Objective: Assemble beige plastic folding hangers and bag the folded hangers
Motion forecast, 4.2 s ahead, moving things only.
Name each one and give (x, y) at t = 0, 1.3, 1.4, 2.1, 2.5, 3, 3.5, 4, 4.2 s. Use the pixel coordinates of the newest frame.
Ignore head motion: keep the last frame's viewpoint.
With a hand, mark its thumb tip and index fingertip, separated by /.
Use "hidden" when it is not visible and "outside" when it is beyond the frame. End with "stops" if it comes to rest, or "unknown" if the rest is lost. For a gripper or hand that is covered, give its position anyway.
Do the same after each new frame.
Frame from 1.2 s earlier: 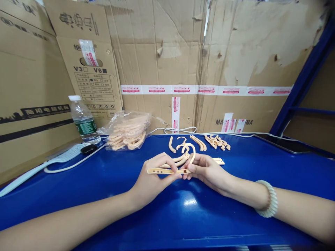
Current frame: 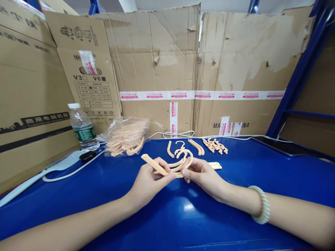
beige hanger arm: (196, 146) (196, 146) (196, 146) (196, 146) (196, 146) (196, 146) (194, 146) (190, 143) (188, 148)
left hand: (176, 174)/(168, 174) (180, 180)/(174, 176) (181, 180)/(175, 177) (183, 179)/(175, 172) (182, 177)/(174, 169) (181, 177)/(173, 168) stops
right hand: (179, 172)/(181, 172) (176, 175)/(180, 172) (175, 176)/(179, 172) (178, 172)/(179, 176) (200, 154)/(195, 153) (201, 139)/(197, 142) (197, 148)/(194, 150) (201, 143)/(199, 144) (194, 156)/(196, 153)

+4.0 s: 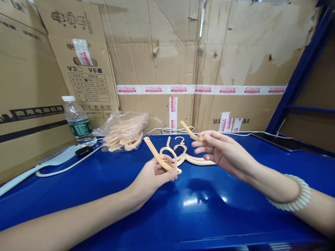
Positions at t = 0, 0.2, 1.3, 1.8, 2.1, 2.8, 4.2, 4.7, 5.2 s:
beige folding hanger: (166, 165) (167, 165) (173, 169) (178, 172) (173, 167) (184, 162) stops
beige hanger arm: (191, 133) (189, 138) (195, 156) (193, 154) (199, 164) hidden hidden hidden hidden
left hand: (179, 172)/(172, 163) (179, 173)/(172, 163) (183, 179)/(178, 169) (184, 181)/(175, 176) (178, 172)/(168, 167) (162, 166)/(159, 167) (164, 168)/(168, 171) (168, 154)/(172, 156) (169, 148)/(173, 151)
right hand: (202, 135)/(200, 137) (195, 149)/(197, 146) (183, 180)/(183, 174) (179, 183)/(183, 176) (199, 166)/(200, 162) (214, 168)/(215, 169) (210, 166)/(213, 164) (194, 141)/(193, 142) (182, 145)/(178, 143)

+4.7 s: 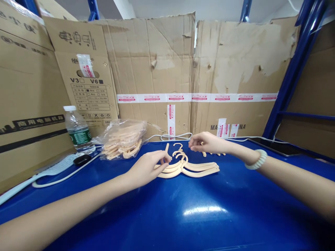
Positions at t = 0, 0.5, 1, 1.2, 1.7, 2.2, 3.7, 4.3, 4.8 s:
beige folding hanger: hidden hidden hidden hidden hidden hidden (172, 186) (170, 182) (166, 175)
beige hanger arm: (167, 148) (169, 152) (167, 152) (166, 147) (169, 160) (158, 166) hidden hidden hidden
beige hanger hook: (179, 146) (178, 144) (182, 136) (183, 138) (180, 165) (186, 155) hidden hidden hidden
left hand: (166, 162)/(170, 164) (167, 155)/(171, 158) (167, 154)/(171, 157) (164, 148)/(170, 150) (173, 168)/(174, 168) (173, 175)/(166, 172) (178, 186)/(171, 197) (176, 183)/(172, 167) (179, 183)/(174, 176)
right hand: (191, 148)/(190, 149) (181, 151)/(176, 150) (183, 138)/(182, 138) (186, 140)/(186, 140) (188, 163)/(182, 164) (186, 173)/(190, 159) (181, 182)/(186, 182) (182, 179)/(183, 181) (197, 146)/(193, 147)

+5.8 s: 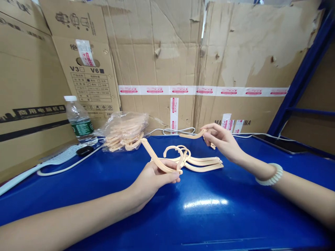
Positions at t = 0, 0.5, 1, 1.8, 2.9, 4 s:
beige folding hanger: (167, 168) (167, 168) (165, 166) (166, 168) (182, 179) (170, 153)
beige hanger arm: (192, 136) (184, 156) (185, 156) (196, 153) (201, 158) (196, 156)
left hand: (182, 175)/(180, 170) (182, 175)/(181, 171) (180, 172)/(178, 168) (183, 174)/(177, 171) (186, 185)/(181, 180) (169, 153)/(165, 152)
right hand: (204, 133)/(201, 131) (195, 149)/(192, 152) (187, 157)/(188, 157) (201, 142)/(204, 145) (189, 184)/(189, 179) (214, 150)/(214, 148)

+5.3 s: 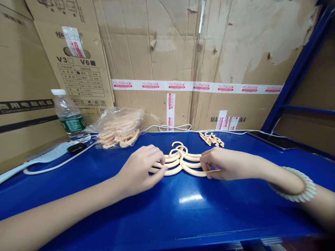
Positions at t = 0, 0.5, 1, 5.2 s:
beige folding hanger: (182, 162) (179, 156) (174, 142) (175, 142)
beige folding hanger: (181, 167) (178, 160) (173, 145) (171, 139)
beige folding hanger: (182, 157) (180, 153) (175, 140) (176, 139)
beige folding hanger: (182, 154) (180, 151) (175, 138) (174, 139)
left hand: (164, 166)/(163, 167) (165, 163)/(169, 163) (162, 147)/(165, 148) (160, 145)/(167, 144)
right hand: (210, 174)/(210, 176) (200, 160)/(198, 157) (191, 146)/(192, 147) unknown

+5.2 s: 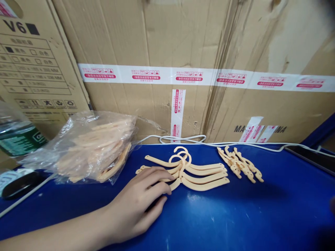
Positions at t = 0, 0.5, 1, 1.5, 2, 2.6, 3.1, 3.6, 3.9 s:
beige folding hanger: (181, 181) (181, 179) (183, 180) (182, 172) (178, 174) (184, 181) (185, 185) (180, 178) (172, 166)
small beige hanger clip: hidden hidden (242, 160) (241, 165) (243, 160) (240, 170) (237, 171) (248, 174) (255, 164)
left hand: (161, 194)/(173, 195) (163, 187)/(172, 180) (164, 188)/(170, 189) (163, 186)/(167, 182) (162, 184)/(170, 174) (162, 187)/(174, 181) (163, 190)/(176, 185) (165, 192)/(174, 181) (162, 184)/(166, 171)

